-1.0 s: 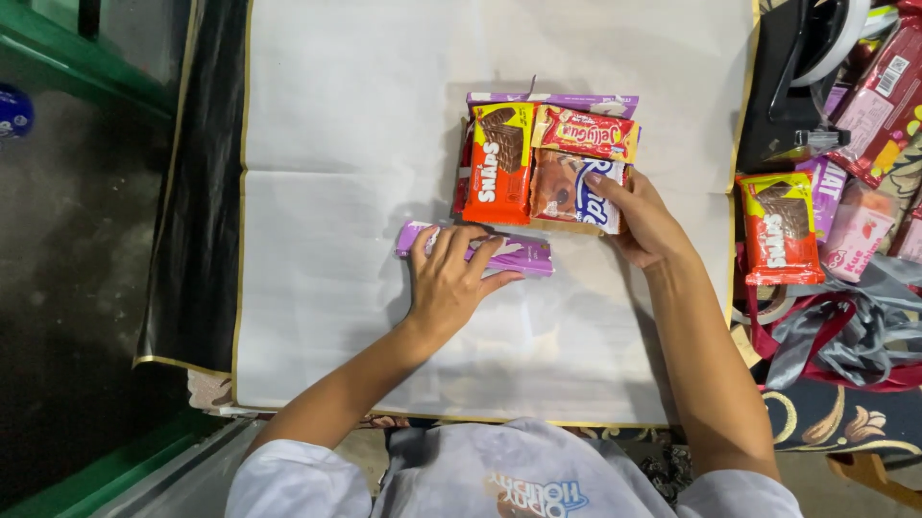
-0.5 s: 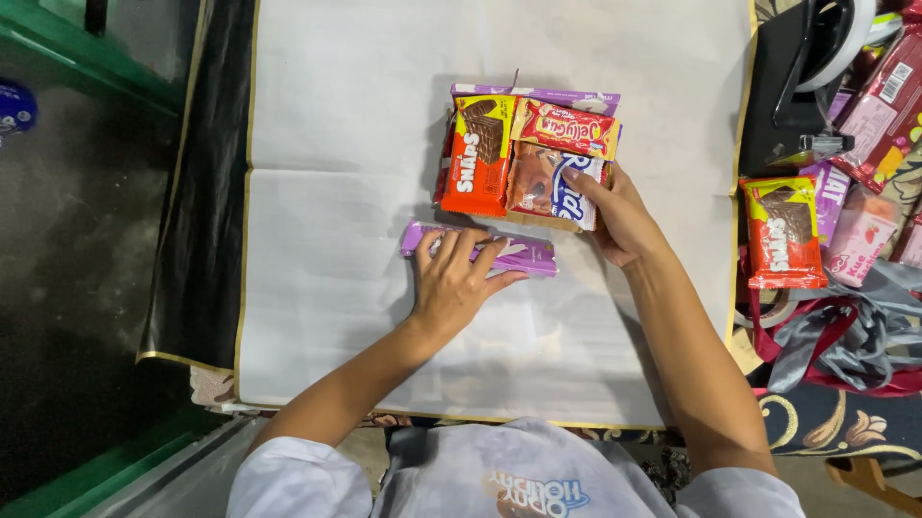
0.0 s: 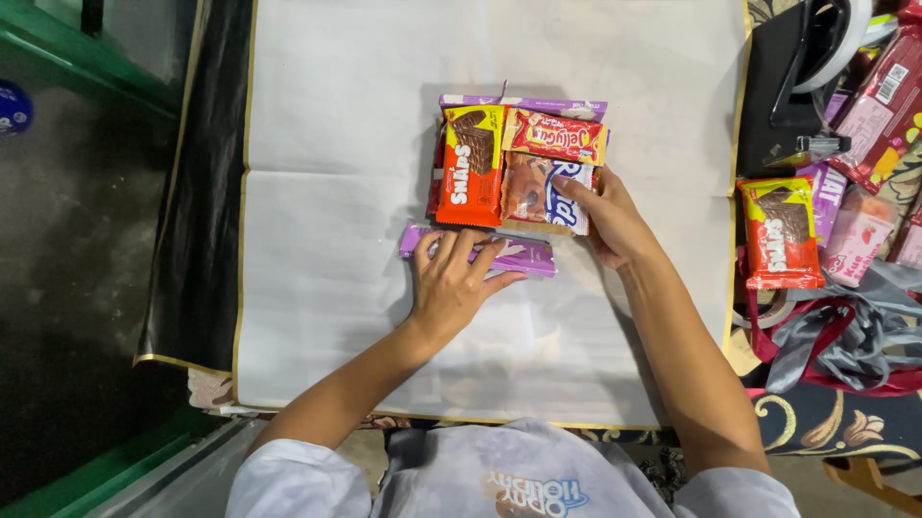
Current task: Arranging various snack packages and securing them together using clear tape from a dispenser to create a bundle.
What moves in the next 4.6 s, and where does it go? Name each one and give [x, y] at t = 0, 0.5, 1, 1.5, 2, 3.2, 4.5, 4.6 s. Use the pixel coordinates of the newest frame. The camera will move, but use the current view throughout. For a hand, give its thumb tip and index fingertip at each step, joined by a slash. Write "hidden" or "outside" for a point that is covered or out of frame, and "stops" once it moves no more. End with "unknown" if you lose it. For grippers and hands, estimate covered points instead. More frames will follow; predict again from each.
bundle of assorted snack packets: [519, 164] [520, 163] [523, 165] [523, 159] [529, 166] [512, 186] stops
purple MatMat snack box: [478, 250] [476, 258] [477, 269] [490, 312] [464, 315] stops
left hand: [524, 272]/[498, 244] [513, 285]/[499, 247] [504, 289]/[496, 246] [518, 335]/[507, 287] [414, 231]/[400, 195] [446, 207]/[421, 175] [477, 270]/[417, 174] [471, 267]/[417, 173]
right hand: [550, 175]/[559, 163] [546, 173]/[565, 156] [548, 173]/[573, 156] [557, 172]/[568, 159] [571, 181]/[589, 149] [545, 203]/[596, 155] [538, 208]/[590, 156] [537, 208]/[589, 155]

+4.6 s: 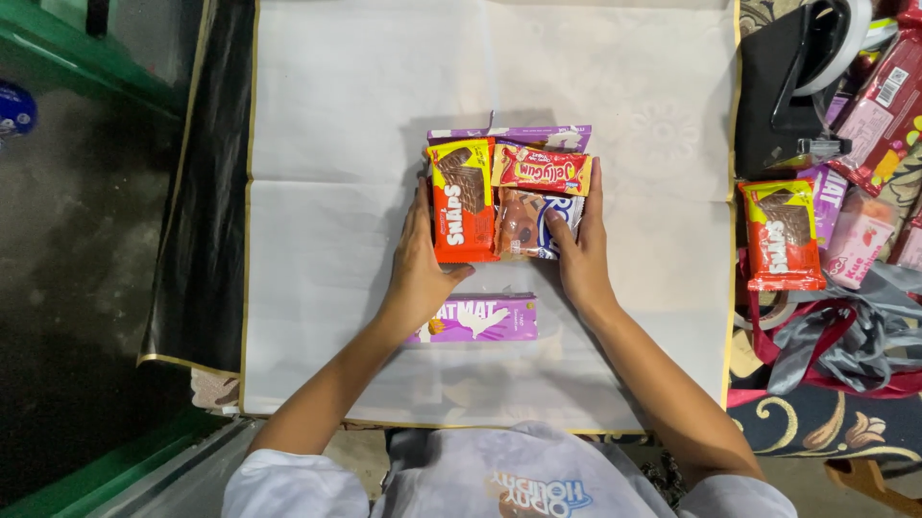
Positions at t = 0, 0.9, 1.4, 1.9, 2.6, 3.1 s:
left hand: [473, 270]/[419, 178] [453, 244]/[420, 169] [488, 262]/[485, 174] [477, 243]/[526, 184] [494, 264]/[543, 175] [439, 229]/[459, 201]
right hand: [538, 212]/[590, 160] [541, 211]/[593, 159] [550, 272]/[611, 170] [556, 255]/[595, 170] [554, 265]/[587, 176] [565, 247]/[572, 194]

